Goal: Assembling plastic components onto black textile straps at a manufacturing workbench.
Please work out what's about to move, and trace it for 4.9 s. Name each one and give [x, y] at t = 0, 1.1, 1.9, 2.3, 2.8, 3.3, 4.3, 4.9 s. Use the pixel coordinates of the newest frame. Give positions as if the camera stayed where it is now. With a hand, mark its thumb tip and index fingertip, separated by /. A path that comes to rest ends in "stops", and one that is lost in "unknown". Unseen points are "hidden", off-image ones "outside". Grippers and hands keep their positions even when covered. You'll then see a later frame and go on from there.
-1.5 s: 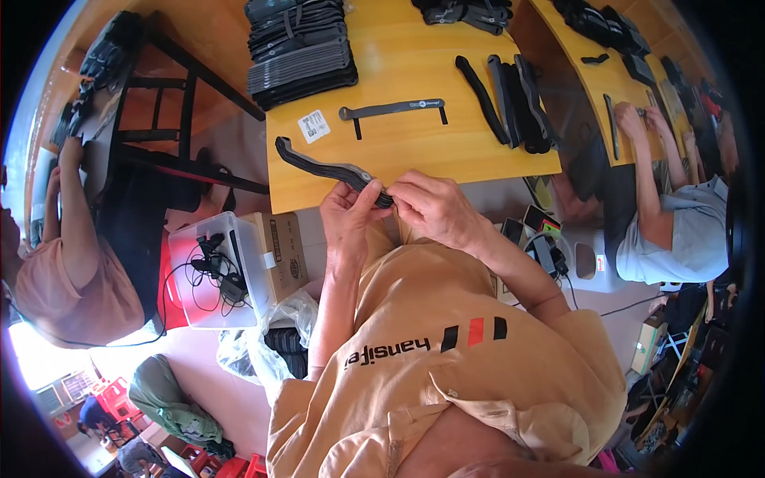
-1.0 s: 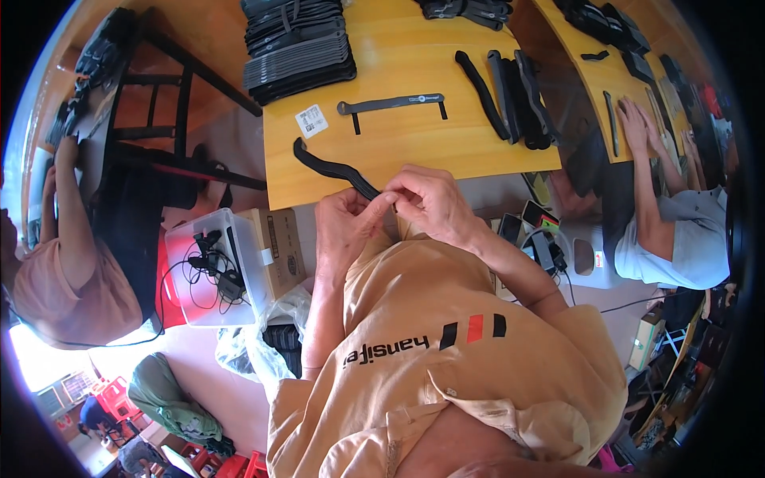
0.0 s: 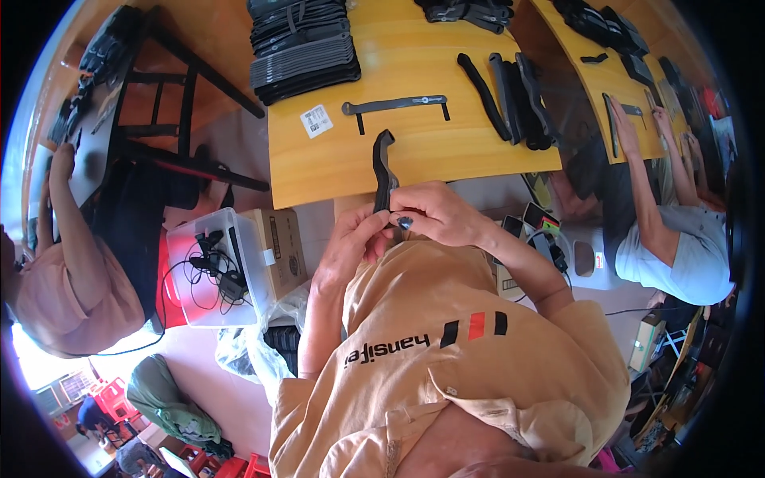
bunch of black and grey straps: [382, 174] [327, 281] [289, 179] [308, 158] stops
grey strap with white logo: hidden [471, 189] [510, 164] [480, 164] [435, 173] [401, 117] stops
left hand: [383, 210]/[387, 232] [255, 313]/[266, 326] [297, 213]/[311, 217] [328, 204]/[336, 209] [413, 191]/[416, 201] [352, 120]/[352, 125] [353, 119]/[346, 119] [352, 120]/[346, 118]
right hand: [397, 219]/[402, 214] [529, 139]/[539, 150] [542, 160]/[548, 164] [531, 159]/[526, 154] [481, 152]/[474, 143] [452, 114]/[450, 110] stops

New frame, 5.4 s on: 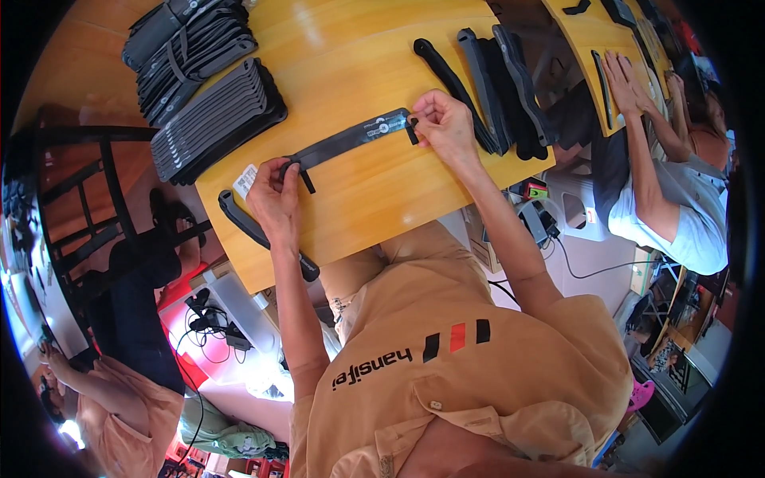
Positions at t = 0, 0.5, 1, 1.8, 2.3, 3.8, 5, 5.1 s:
bunch of black and grey straps: [259, 234] [259, 234] [259, 234] [259, 234] [259, 234] [259, 234] [271, 241] [276, 265]
left hand: [292, 166]/[286, 163] [292, 166]/[286, 163] [294, 166]/[286, 163] [294, 161]/[285, 160] [291, 153]/[283, 155] [352, 173]/[324, 138] [296, 262]/[315, 259] [299, 265]/[316, 263]
right hand: [418, 121]/[415, 112] [416, 118]/[415, 112] [414, 118]/[415, 112] [412, 114]/[411, 110] [407, 110]/[409, 107] [382, 151]/[392, 113] [311, 265]/[303, 241] [318, 281]/[309, 265]

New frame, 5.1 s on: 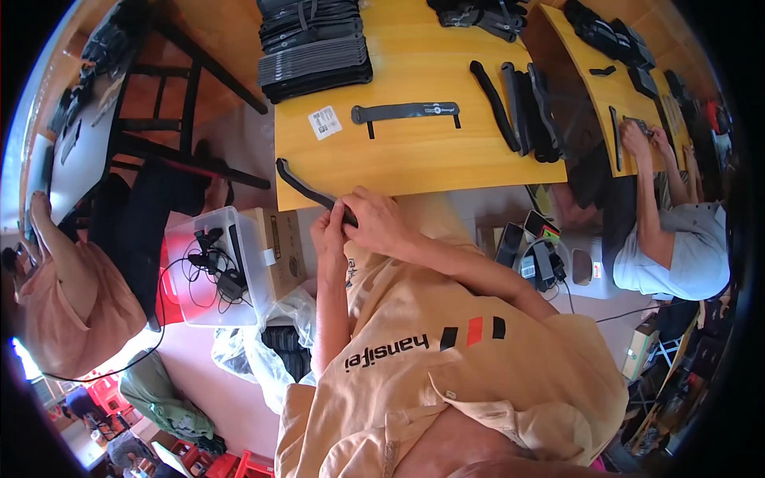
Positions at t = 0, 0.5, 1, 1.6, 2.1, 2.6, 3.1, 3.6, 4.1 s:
bunch of black and grey straps: [314, 196] [331, 176] [332, 179] [331, 182] [328, 177] [329, 174] [325, 174] [350, 174] [344, 180]
left hand: [335, 202]/[348, 210] [348, 188]/[365, 189] [360, 188]/[371, 195] [364, 189]/[374, 199] [364, 185]/[374, 194] [369, 185]/[375, 196] [367, 184]/[374, 193] [379, 206]/[370, 223] [363, 215]/[367, 230]
right hand: [348, 218]/[346, 200] [385, 218]/[377, 209] [391, 224]/[387, 216] [396, 217]/[390, 214] [403, 216]/[395, 210] [400, 221]/[400, 216] [399, 221]/[397, 216] [394, 211]/[392, 206] [374, 216]/[376, 211]

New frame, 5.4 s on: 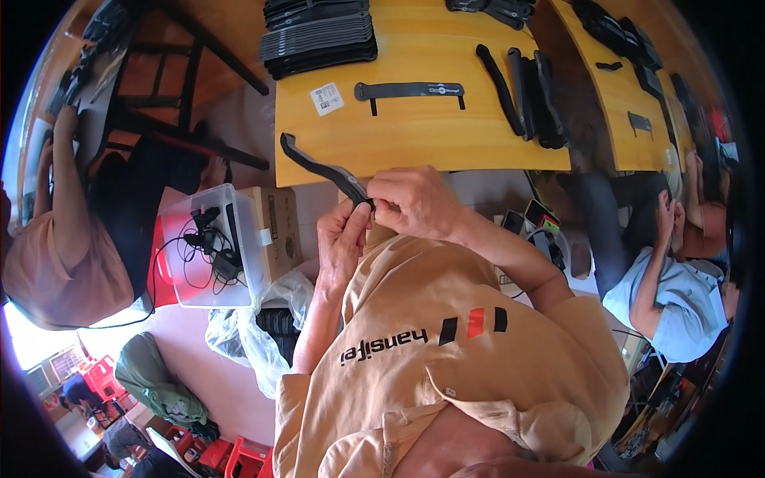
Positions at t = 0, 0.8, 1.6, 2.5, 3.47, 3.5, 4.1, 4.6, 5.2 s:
bunch of black and grey straps: [331, 172] [361, 175] [349, 215] [228, 204] [309, 142] stops
grey strap with white logo: hidden hidden hidden [628, 81] [450, 172] [448, 167] [416, 113] [409, 102] [408, 103]
left hand: [363, 200]/[369, 224] [365, 220]/[366, 247] [347, 213]/[354, 247] [195, 261]/[209, 286] [455, 178]/[447, 153] [450, 180]/[445, 163] [366, 117]/[368, 118] [359, 103]/[354, 106] [359, 105]/[353, 107]
right hand: [383, 198]/[386, 198] [396, 225]/[403, 227] [382, 203]/[391, 219] [601, 72]/[588, 85] [473, 175]/[456, 162] [476, 166]/[461, 152] [471, 112]/[467, 111] [460, 105]/[458, 100] [461, 107]/[460, 103]

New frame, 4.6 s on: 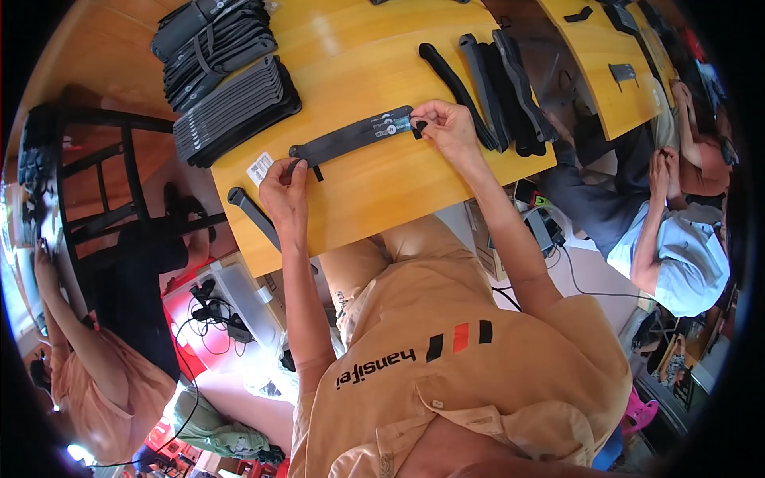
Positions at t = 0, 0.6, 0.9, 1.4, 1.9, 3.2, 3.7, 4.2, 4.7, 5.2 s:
bunch of black and grey straps: [265, 226] [265, 226] [265, 226] [265, 226] [265, 226] [265, 226] [265, 226] [265, 226] [265, 226] [284, 257]
left hand: [302, 162]/[298, 164] [303, 162]/[298, 165] [303, 163]/[299, 166] [302, 162]/[298, 166] [303, 161]/[298, 165] [304, 156]/[295, 161] [291, 156]/[281, 155] [365, 172]/[335, 137] [249, 272]/[253, 261] [305, 263]/[316, 256]
right hand: [415, 124]/[412, 118] [418, 126]/[415, 120] [422, 127]/[415, 117] [424, 124]/[421, 115] [421, 122]/[421, 115] [419, 119]/[420, 116] [420, 112]/[419, 110] [372, 167]/[369, 127] [316, 260]/[305, 222] [331, 274]/[315, 251]

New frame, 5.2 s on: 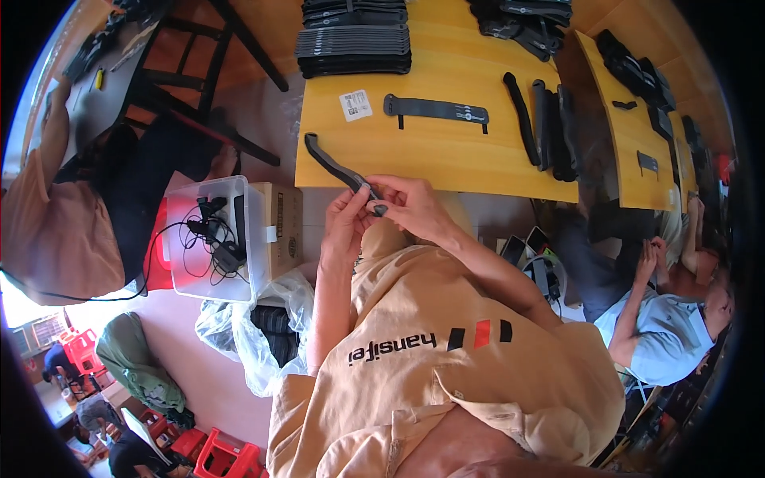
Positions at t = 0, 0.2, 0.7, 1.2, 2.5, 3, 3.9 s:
bunch of black and grey straps: [343, 174] [348, 170] [356, 166] [366, 169] [374, 159] [365, 161] [400, 165]
left hand: [359, 188]/[370, 188] [370, 188]/[380, 187] [393, 188]/[393, 186] [411, 190]/[407, 186] [420, 189]/[409, 189] [421, 188]/[408, 188] [423, 204]/[426, 218]
right hand: [378, 207]/[373, 182] [410, 204]/[402, 188] [422, 214]/[421, 206] [432, 200]/[428, 192] [438, 211]/[432, 201] [435, 207]/[434, 200] [448, 191]/[441, 186]

